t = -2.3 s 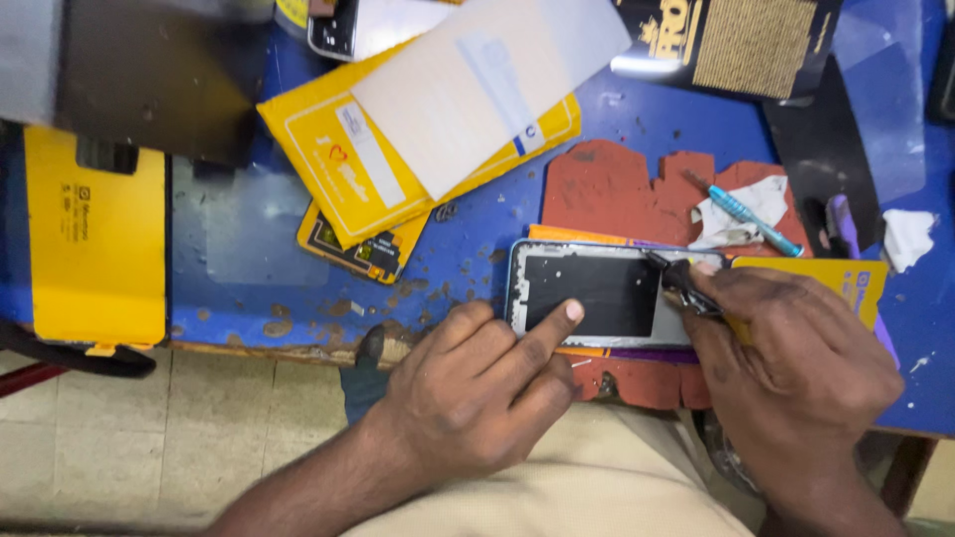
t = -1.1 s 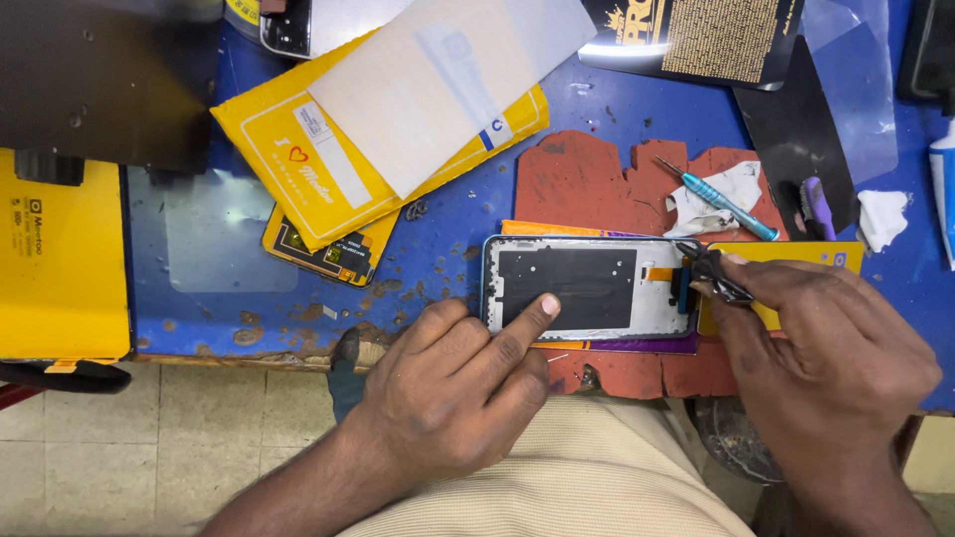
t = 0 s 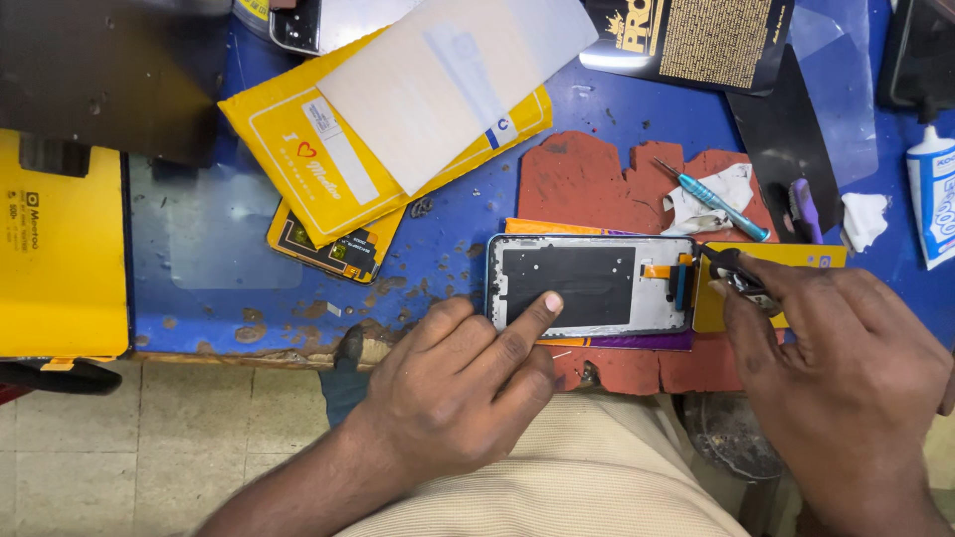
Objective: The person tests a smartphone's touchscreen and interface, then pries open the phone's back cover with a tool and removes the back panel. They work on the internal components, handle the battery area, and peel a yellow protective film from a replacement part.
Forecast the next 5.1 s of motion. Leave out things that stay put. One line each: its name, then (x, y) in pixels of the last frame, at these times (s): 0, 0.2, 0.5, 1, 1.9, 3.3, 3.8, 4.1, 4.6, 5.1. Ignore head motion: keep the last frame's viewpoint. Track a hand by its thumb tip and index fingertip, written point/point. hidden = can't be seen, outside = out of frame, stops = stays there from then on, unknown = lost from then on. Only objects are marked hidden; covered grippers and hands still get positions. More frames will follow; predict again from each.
crumpled black glue tube: (742, 280) (742, 281) (749, 284) (574, 270) (562, 273) (558, 281) (558, 286) (558, 292) (559, 300) (558, 310)
thin metal pin: (563, 355) (565, 353) (557, 364) (543, 384) (502, 396) stops
left hand: (540, 356)/(506, 374) (544, 353)/(510, 371) (548, 355)/(517, 371) (515, 384)/(501, 388) (479, 392)/(467, 393) stops
right hand: (738, 297)/(755, 269) (731, 297)/(751, 264) (738, 300)/(760, 266) (568, 275)/(588, 244) (560, 284)/(579, 258) (556, 287)/(577, 262) (556, 296)/(575, 270) (558, 301)/(575, 273) (559, 308)/(573, 278) (561, 322)/(574, 288)

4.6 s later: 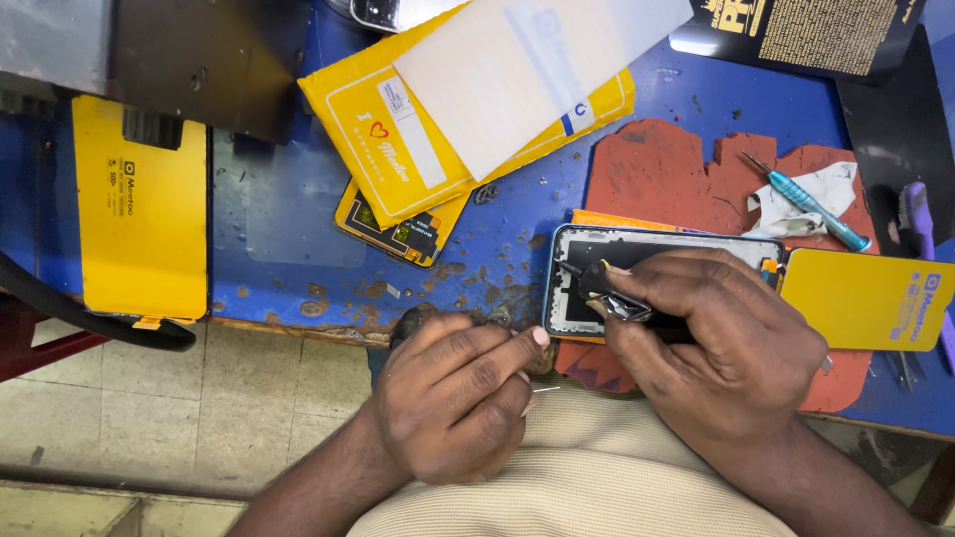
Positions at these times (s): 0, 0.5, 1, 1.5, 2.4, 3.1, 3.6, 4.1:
crumpled black glue tube: (615, 298) (613, 309) (611, 321) (609, 334) (608, 345) (617, 339) (639, 330) (657, 326)
thin metal pin: (546, 388) (546, 388) (545, 388) (546, 388) (597, 308) stops
left hand: (524, 381)/(511, 384) (524, 382)/(511, 384) (524, 380)/(512, 382) (524, 382)/(511, 384) (570, 309)/(569, 310) (571, 306)/(570, 306) (572, 311)/(585, 293) (567, 314)/(593, 284)
right hand: (614, 306)/(633, 277) (614, 321)/(633, 288) (615, 328)/(631, 297) (614, 344)/(630, 310) (611, 359)/(622, 324) (626, 355)/(624, 318) (663, 359)/(634, 310) (679, 361)/(656, 306)

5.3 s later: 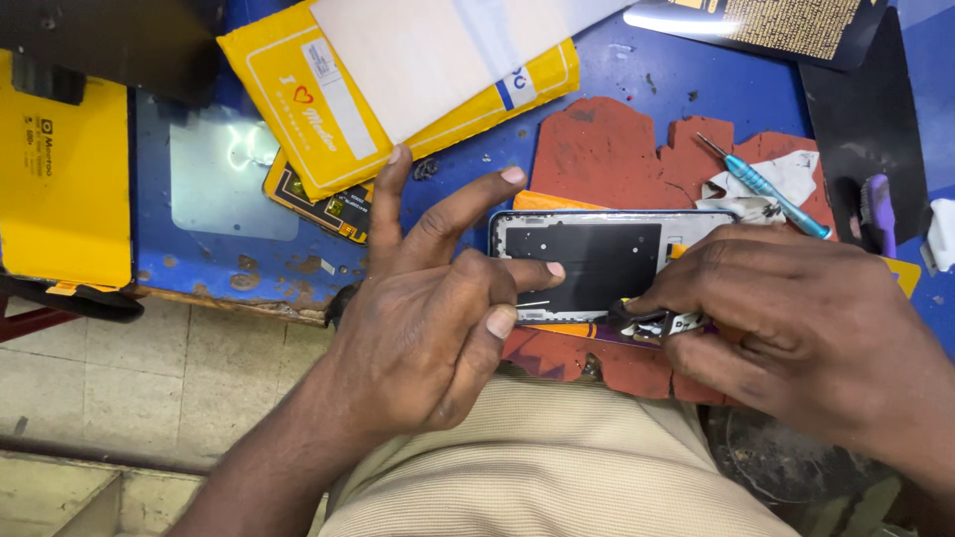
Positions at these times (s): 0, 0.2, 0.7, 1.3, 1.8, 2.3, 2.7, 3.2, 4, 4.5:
crumpled black glue tube: (655, 322) (653, 323) (668, 329) (873, 298) (650, 305) (650, 305) (651, 310) (660, 311) (685, 318) (694, 332)
open phone body with blue rim: (612, 268) (609, 268) (604, 259) (587, 247) stops
left hand: (500, 304)/(529, 285) (500, 300)/(527, 285) (495, 298)/(513, 284) (548, 349)/(557, 324) (520, 319)/(534, 304) (530, 320)/(535, 311) (522, 320)/(536, 306) (525, 322)/(536, 309) (521, 320)/(535, 294) (512, 313)/(535, 292)
right hand: (677, 348)/(653, 301) (678, 347)/(655, 295) (688, 353)/(675, 306) (843, 320)/(858, 286) (664, 326)/(657, 281) (650, 328)/(653, 280) (653, 336)/(652, 289) (667, 334)/(661, 286) (702, 342)/(686, 296) (702, 352)/(688, 309)

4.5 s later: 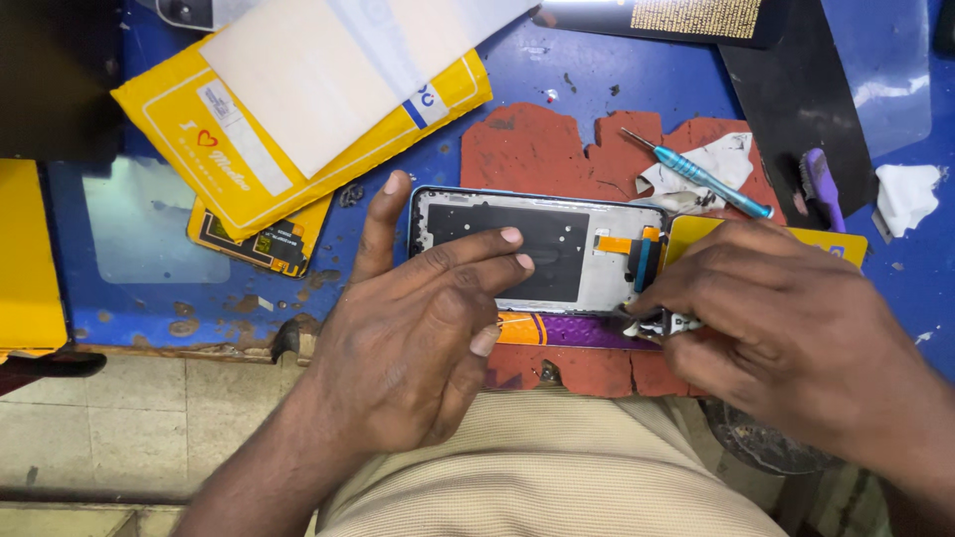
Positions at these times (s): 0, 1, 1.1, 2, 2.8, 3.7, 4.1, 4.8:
crumpled black glue tube: (661, 322) (677, 313) (679, 313) (692, 319) (846, 315) (922, 315) (941, 331) (725, 338)
open phone body with blue rim: (537, 252) (537, 252) (535, 251) (532, 253) (552, 267) (552, 267) (552, 267) (558, 295)
replacement phone screen with yellow backing: (764, 273) (764, 273) (764, 273) (764, 273) (764, 273) (790, 293) (817, 272) (518, 272)
translucent white sleeve: (364, 46) (364, 46) (364, 46) (364, 46) (376, 39) (326, 21) stops
left hand: (473, 325)/(490, 302) (470, 323)/(485, 308) (470, 321)/(487, 303) (472, 318)/(489, 299) (551, 145)/(555, 145) (671, 293)/(747, 233) (721, 303)/(841, 202) (551, 374)/(585, 226)
right hand: (671, 341)/(651, 300) (679, 336)/(666, 295) (683, 339)/(668, 295) (710, 334)/(693, 292) (825, 334)/(843, 319) (888, 344)/(910, 320) (932, 346)/(936, 323) (713, 343)/(760, 310)

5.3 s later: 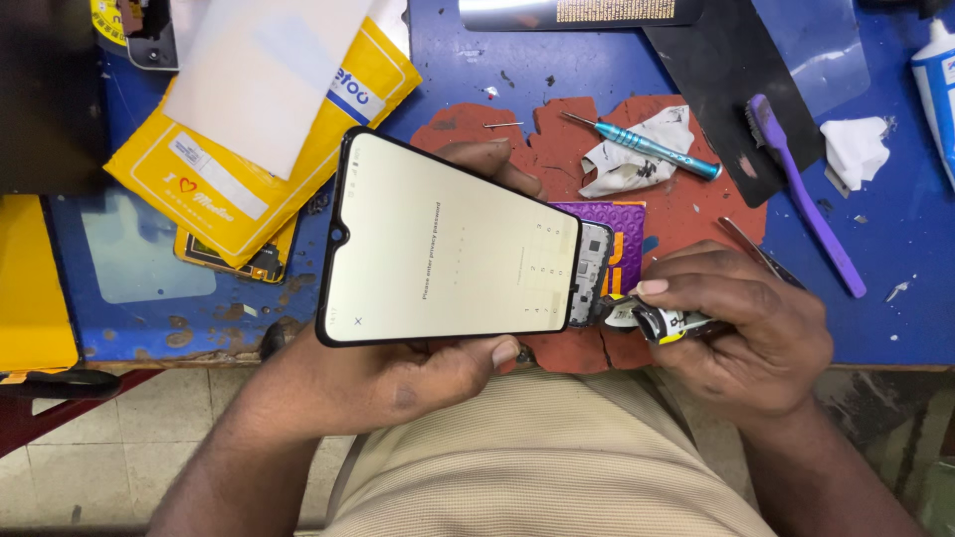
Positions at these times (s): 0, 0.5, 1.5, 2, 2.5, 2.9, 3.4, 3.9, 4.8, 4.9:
crumpled black glue tube: (661, 319) (658, 320) (667, 319) (666, 312) (667, 309) (667, 307) (675, 296) (681, 290) (684, 276) (684, 272)
replacement phone screen with yellow backing: (448, 245) (448, 248) (448, 252) (446, 255) (446, 259) (447, 260) stops
left hand: (514, 347)/(496, 167) (509, 349)/(493, 169) (507, 351)/(492, 167) (506, 354)/(490, 169) (504, 352)/(491, 164) (504, 353)/(491, 167) (504, 356)/(488, 178) (504, 353)/(486, 183) stops
right hand: (642, 310)/(669, 284) (634, 315)/(660, 287) (639, 296)/(665, 279) (644, 300)/(673, 275) (648, 300)/(672, 273) (650, 293)/(673, 274) (662, 287)/(685, 262) (671, 285)/(693, 259) (666, 275)/(699, 241) (666, 278)/(699, 240)

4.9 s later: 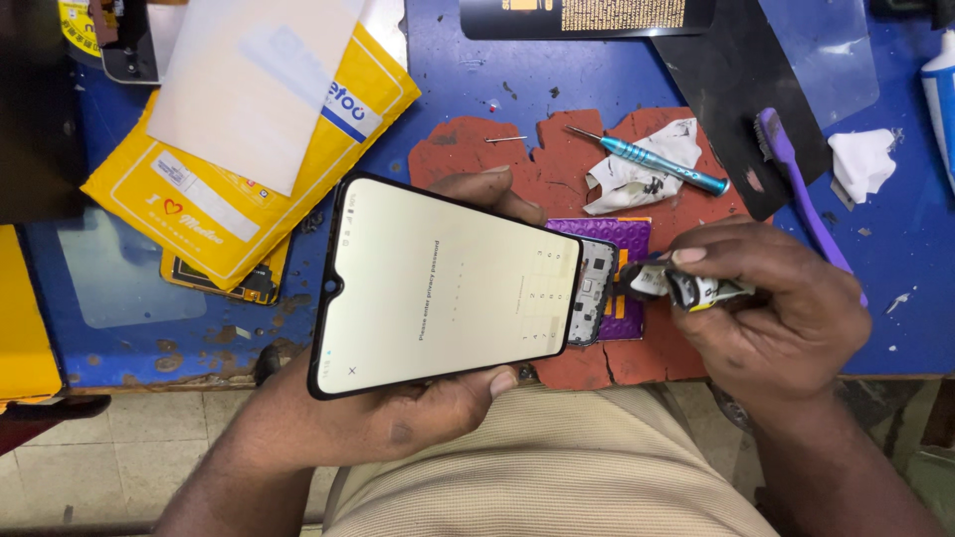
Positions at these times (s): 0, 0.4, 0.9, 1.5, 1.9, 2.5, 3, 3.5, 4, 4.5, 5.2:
crumpled black glue tube: (686, 286) (687, 280) (697, 268) (701, 252) (703, 244) (704, 238) (710, 231) (707, 226) (714, 220) (824, 78) (814, 75)
open phone body with blue rim: (507, 288) (506, 287) (505, 288) (504, 288) (505, 287) (505, 286) (505, 287) (505, 287) (505, 286) (501, 278) (494, 267)
replacement phone screen with yellow backing: (445, 286) (443, 289) (442, 291) (440, 292) (439, 291) (439, 291) (437, 293) (435, 293) (438, 291) (486, 270) (530, 272)
left hand: (503, 371)/(484, 203) (500, 376)/(486, 193) (506, 375)/(483, 197) (502, 374)/(483, 200) (504, 375)/(482, 199) (506, 371)/(482, 197) (501, 376)/(476, 203) (504, 374)/(479, 202) (502, 374)/(478, 204) (517, 360)/(525, 219) (550, 369)/(556, 198)
right hand: (668, 292)/(701, 254) (674, 284)/(705, 247) (684, 266)/(715, 239) (677, 256)/(719, 227) (665, 251)/(723, 220) (693, 241)/(730, 215) (693, 231)/(732, 201) (694, 230)/(735, 199) (704, 225)/(749, 202) (803, 90)/(850, 27) (545, 353)/(596, 202)

